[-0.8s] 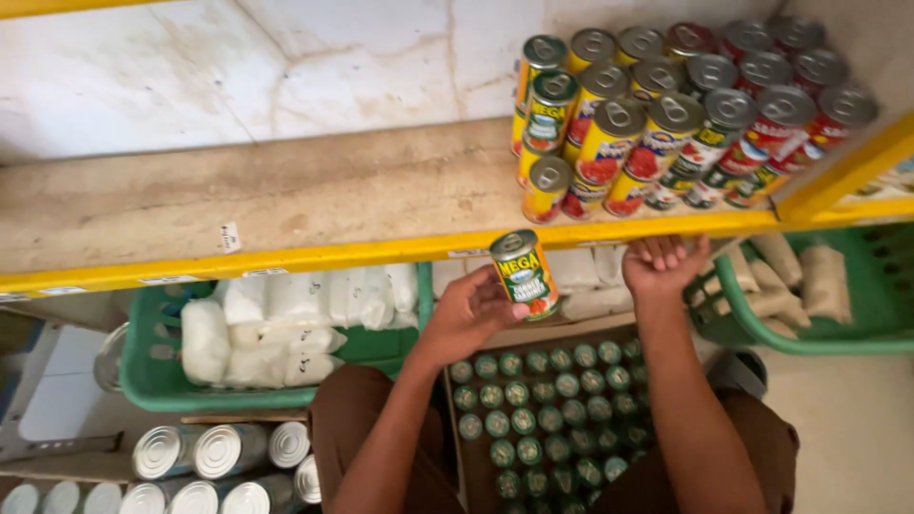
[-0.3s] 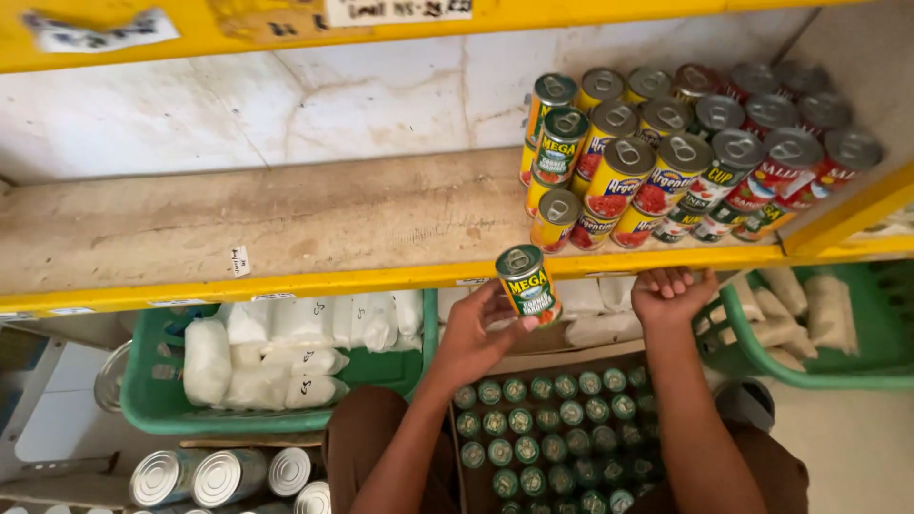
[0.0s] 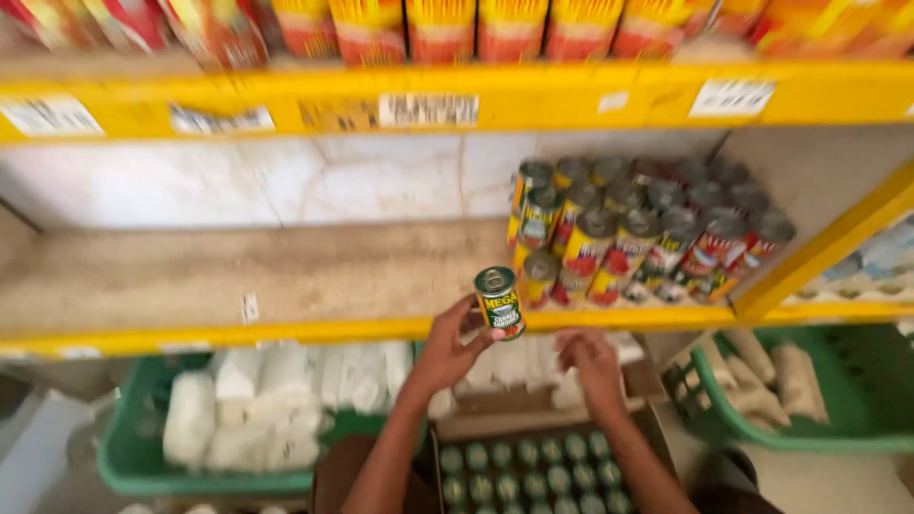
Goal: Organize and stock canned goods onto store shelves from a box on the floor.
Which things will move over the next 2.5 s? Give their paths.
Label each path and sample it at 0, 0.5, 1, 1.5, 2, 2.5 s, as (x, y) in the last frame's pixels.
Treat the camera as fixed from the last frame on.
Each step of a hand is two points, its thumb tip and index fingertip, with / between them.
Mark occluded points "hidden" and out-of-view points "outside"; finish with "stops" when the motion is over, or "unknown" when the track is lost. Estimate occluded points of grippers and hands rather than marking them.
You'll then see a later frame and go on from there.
green Mega sardines can: (500, 301) (513, 275) (524, 292) stops
left hand: (505, 339)/(495, 298) (519, 312)/(500, 273) (526, 320)/(506, 285) (530, 330)/(507, 282) stops
right hand: (582, 339)/(571, 339) (552, 362)/(561, 311) (534, 367)/(546, 308) stops

